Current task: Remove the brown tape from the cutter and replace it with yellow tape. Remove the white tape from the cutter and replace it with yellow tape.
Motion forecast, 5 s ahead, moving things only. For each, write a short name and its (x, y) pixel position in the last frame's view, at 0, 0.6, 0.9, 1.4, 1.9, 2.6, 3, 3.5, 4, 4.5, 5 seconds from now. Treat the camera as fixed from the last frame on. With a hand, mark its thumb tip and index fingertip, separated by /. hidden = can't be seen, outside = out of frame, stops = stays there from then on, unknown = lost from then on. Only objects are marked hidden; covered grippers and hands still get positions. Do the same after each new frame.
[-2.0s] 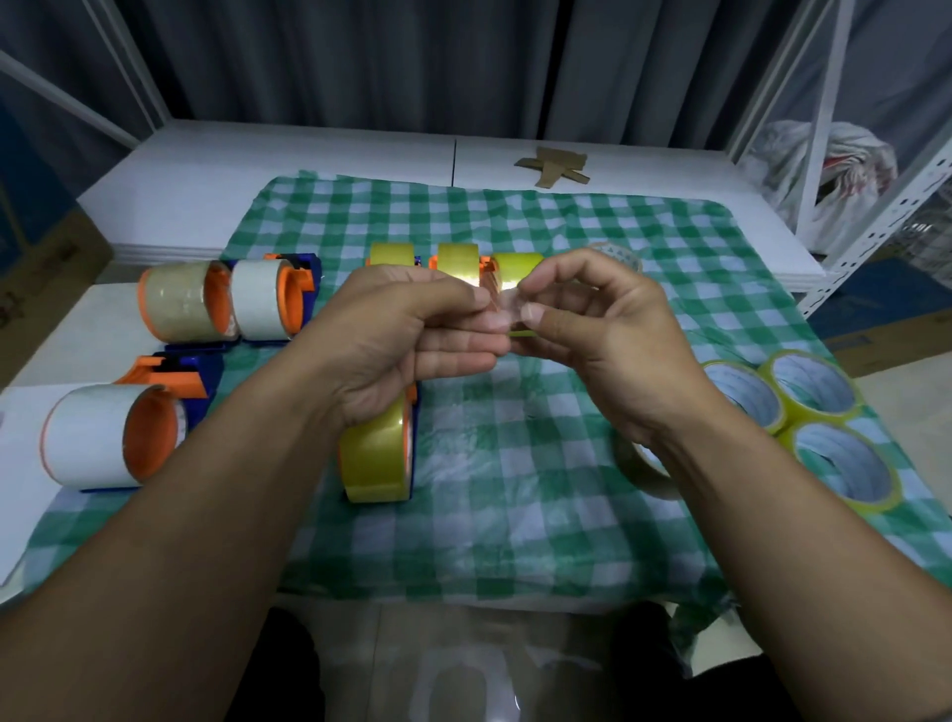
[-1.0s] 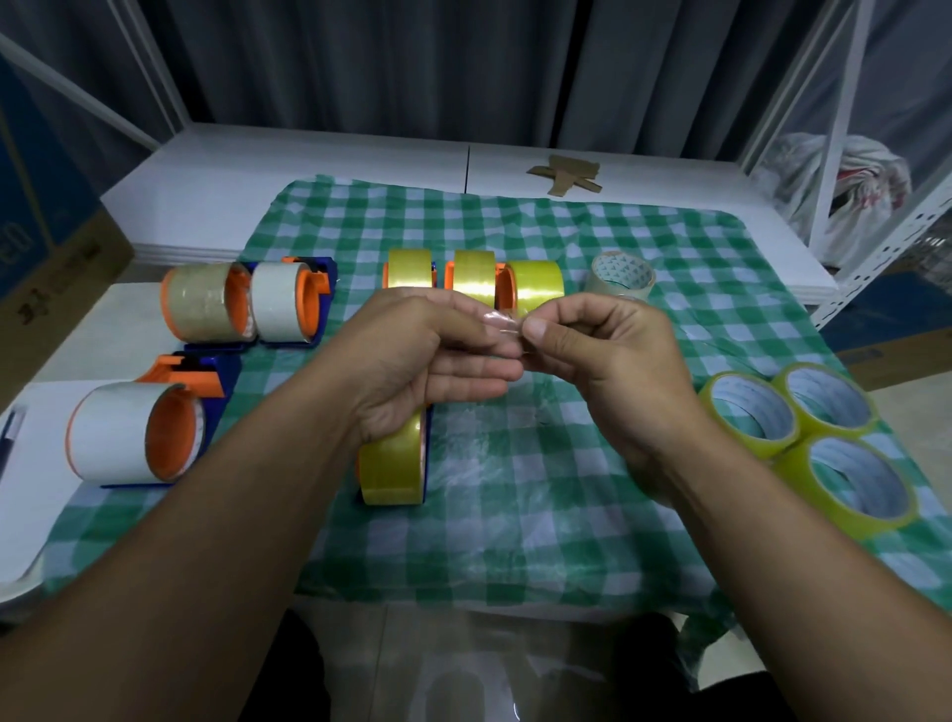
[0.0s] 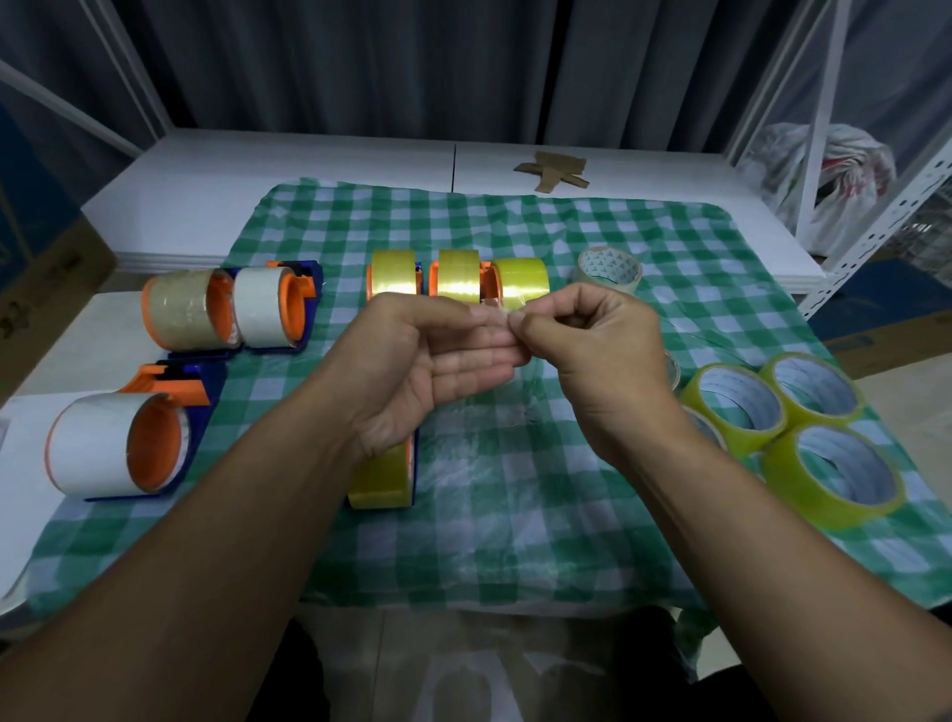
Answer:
small scrap of clear tape: (504, 314) (501, 328) (504, 323) (500, 329) (580, 367) (756, 398) hidden hidden hidden hidden hidden
left hand: (491, 319)/(508, 326) (489, 329)/(498, 319) (487, 329)/(499, 315) (490, 332)/(495, 309) (576, 367)/(580, 380) (759, 401)/(759, 399) (934, 437)/outside outside outside outside (859, 403)/(866, 409)
right hand: (517, 327)/(522, 321) (513, 331)/(516, 316) (513, 328)/(515, 314) (511, 329)/(516, 320) (583, 365)/(581, 371) (776, 404)/(777, 404) outside outside outside outside outside/(940, 449)

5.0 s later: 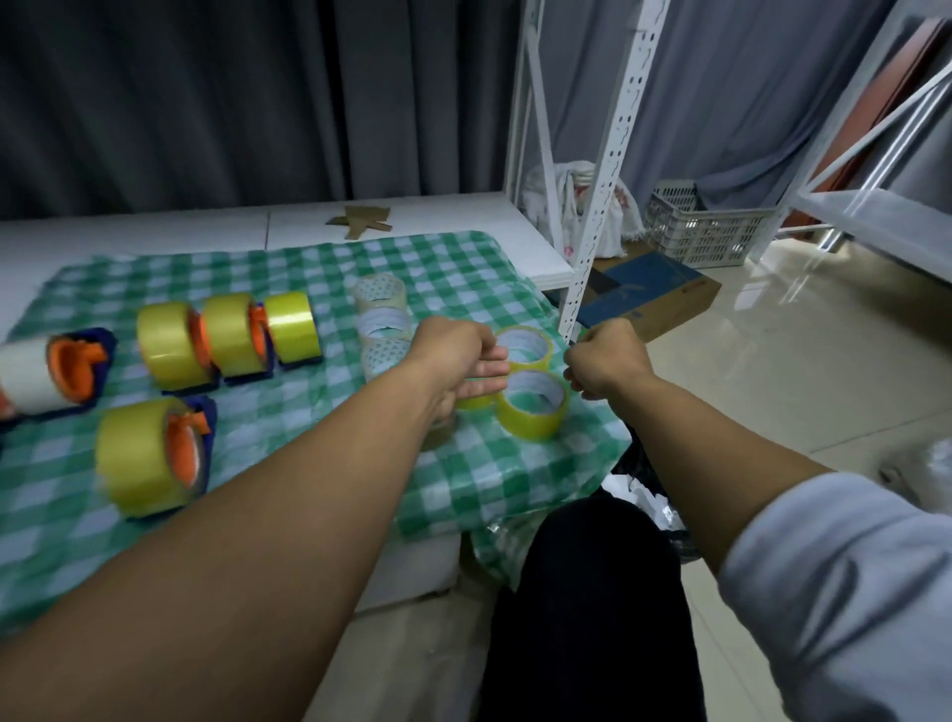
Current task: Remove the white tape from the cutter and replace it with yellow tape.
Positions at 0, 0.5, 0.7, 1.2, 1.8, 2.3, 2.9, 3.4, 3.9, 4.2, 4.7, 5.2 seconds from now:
orange and blue tape cutter: (80, 366) (80, 366) (80, 366) (80, 366) (51, 349) (46, 334) (24, 182) (158, 220) (265, 274) (278, 298) (271, 303) (257, 301)
white tape roll: (33, 375) (33, 375) (33, 375) (33, 375) (27, 365) (8, 343) (14, 227) (184, 272) (265, 322) (280, 341) (269, 350) (262, 346)
left hand: (484, 342)/(490, 345) (317, 339)/(328, 342) (219, 348)/(233, 350) (28, 381)/(32, 377) outside outside outside (128, 253)/(162, 249) (213, 303)/(260, 299) (234, 316)/(278, 315) (231, 315)/(269, 319) (221, 312)/(255, 312)
right hand: (573, 357)/(571, 365) (408, 337)/(410, 346) (320, 338)/(318, 347) (105, 346)/(98, 353) (41, 385)/(32, 375) (9, 374)/(9, 364) (32, 288)/(18, 261) (207, 254)/(201, 280) (266, 275)/(246, 310) (276, 296)/(256, 317) (272, 303)/(241, 318) (257, 306)/(243, 317)

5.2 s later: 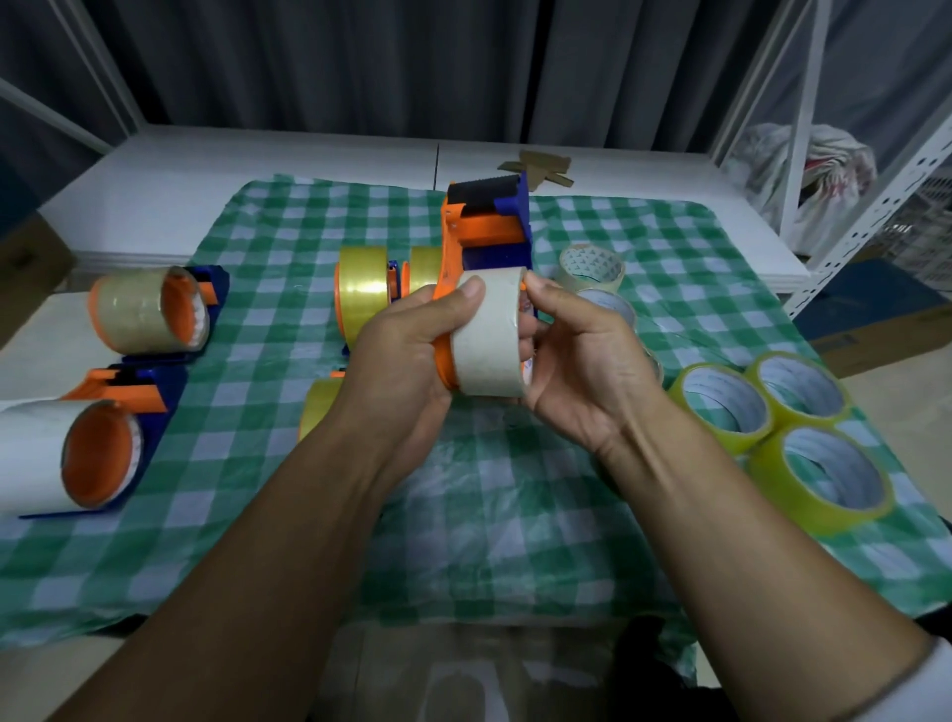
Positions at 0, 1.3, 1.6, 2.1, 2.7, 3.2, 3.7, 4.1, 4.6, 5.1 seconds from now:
orange and blue tape cutter: (483, 266) (495, 269) (508, 277) (572, 211) (614, 183) (616, 188) (621, 185) (628, 221) (622, 284) (611, 281)
white tape roll: (489, 332) (552, 314) (585, 308) (643, 246) (664, 258) (645, 278) (650, 274) (664, 276) stops
yellow tape roll: hidden hidden hidden (717, 411) (717, 411) (717, 411) (717, 411) (717, 411) (716, 428) (728, 375)
left hand: (476, 286)/(504, 289) (465, 255)/(491, 279) (482, 263)/(509, 284) (574, 226)/(577, 233) (610, 216)/(612, 208) (613, 218)/(616, 207) (618, 219)/(623, 211) (626, 251)/(628, 249) (620, 302)/(614, 301) (608, 300)/(612, 293)
right hand: (509, 281)/(473, 288) (536, 284)/(523, 273) (579, 277)/(558, 279) (627, 188)/(622, 218) (643, 268)/(677, 230) (633, 299)/(663, 252) (644, 297)/(670, 259) (675, 332)/(687, 319) (672, 387)/(701, 370) (716, 321)/(730, 308)

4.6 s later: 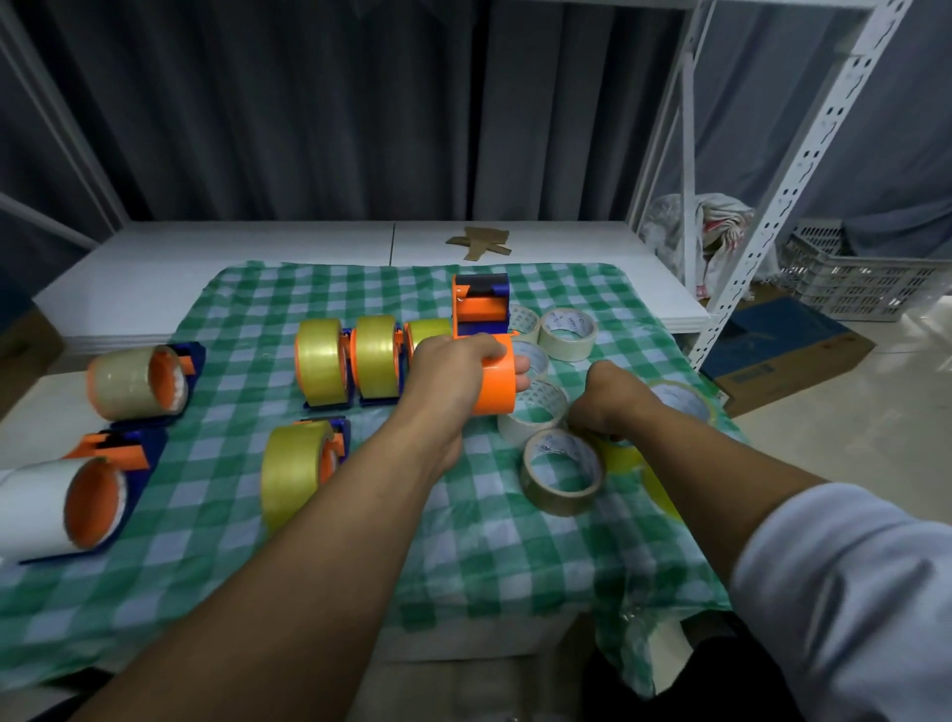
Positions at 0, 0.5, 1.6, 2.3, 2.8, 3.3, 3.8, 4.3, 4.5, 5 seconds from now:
orange and blue tape cutter: (483, 338) (463, 335) (395, 322) (406, 322) (388, 314) (389, 315) (385, 307) (381, 304) (393, 308) (392, 308)
yellow tape roll: (613, 445) (609, 400) (456, 353) (459, 355) (446, 348) (448, 346) (447, 351) (458, 347) (460, 339) (437, 351)
left hand: (499, 350)/(500, 349) (481, 349)/(485, 344) (436, 351)/(417, 331) (435, 354)/(421, 331) (417, 348)/(406, 322) (429, 370)/(405, 324) (426, 357)/(402, 319) (391, 325)/(396, 316) (400, 337)/(402, 319) (394, 328)/(406, 316)
right hand: (573, 414)/(591, 399) (591, 359)/(599, 349) (465, 336)/(474, 307) (461, 345)/(467, 307) (446, 361)/(457, 307) (444, 341)/(449, 329) (441, 340)/(444, 342) (456, 347)/(456, 342) (459, 341)/(458, 334) (432, 359)/(433, 346)

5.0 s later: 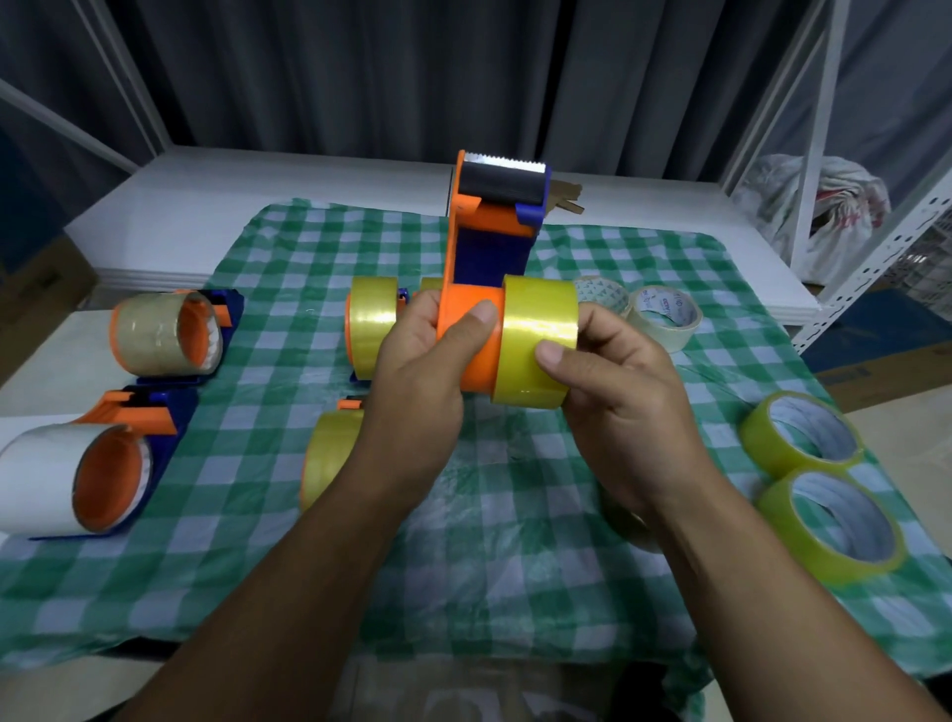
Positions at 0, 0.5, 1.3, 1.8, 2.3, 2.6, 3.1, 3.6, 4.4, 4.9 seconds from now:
orange and blue tape cutter: (486, 278) (511, 290) (497, 318) (512, 322) (532, 353) (533, 359) (548, 367) (555, 383) (549, 383) (563, 382)
yellow tape roll: (535, 341) (506, 353) (493, 384) (507, 403) (525, 430) (524, 433) (527, 440) (531, 452) (531, 454) (556, 459)
left hand: (489, 308)/(502, 290) (482, 288)/(535, 311) (463, 265)/(503, 287) (478, 285)/(566, 341) (516, 315)/(580, 404) (518, 322)/(579, 406) (536, 323)/(575, 408) (534, 356)/(578, 460) (560, 354)/(556, 374) (581, 391)/(585, 437)
right hand: (534, 355)/(534, 335) (508, 376)/(527, 293) (491, 375)/(485, 335) (511, 354)/(512, 361) (547, 340)/(552, 347) (556, 311)/(564, 334) (569, 310)/(580, 331) (593, 289)/(595, 316) (589, 300)/(599, 335) (597, 298)/(629, 335)

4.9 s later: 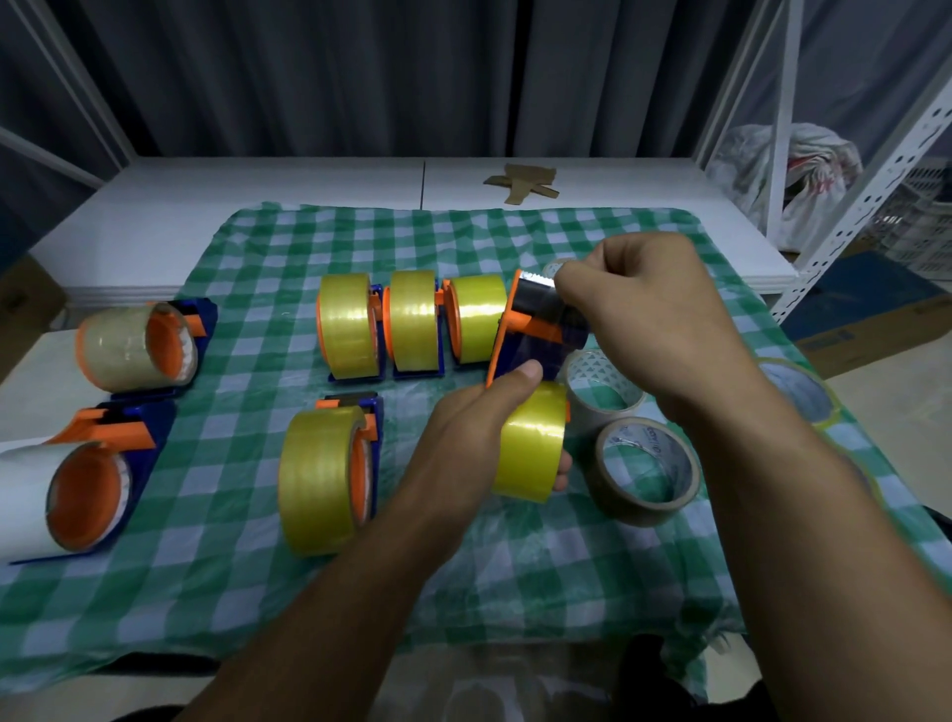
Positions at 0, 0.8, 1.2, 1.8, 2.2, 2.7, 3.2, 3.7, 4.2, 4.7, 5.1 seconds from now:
orange and blue tape cutter: (533, 363) (529, 362) (533, 372) (539, 378) (526, 380) (518, 383) (512, 383) (510, 382) (511, 386) (529, 397) (525, 396)
yellow tape roll: (530, 441) (518, 437) (536, 444) (534, 453) (523, 456) (517, 460) (512, 460) (507, 458) (506, 462) (510, 470) (511, 471)
left hand: (548, 371)/(560, 416) (537, 325)/(509, 368) (559, 361)/(503, 370) (572, 397)/(551, 352) (546, 358)/(543, 339) (535, 354)/(523, 343) (526, 352)/(519, 350) (518, 350)/(509, 354) (525, 361)/(517, 357) (494, 354)/(518, 364) (538, 390)/(541, 376)
right hand: (558, 276)/(594, 312) (554, 282)/(557, 308) (540, 291)/(549, 316) (532, 289)/(543, 314) (537, 299)/(544, 316) (522, 304)/(536, 321) (506, 311)/(531, 325) (512, 308)/(532, 320) (520, 312)/(537, 324) (527, 314)/(550, 327) (536, 306)/(556, 321)

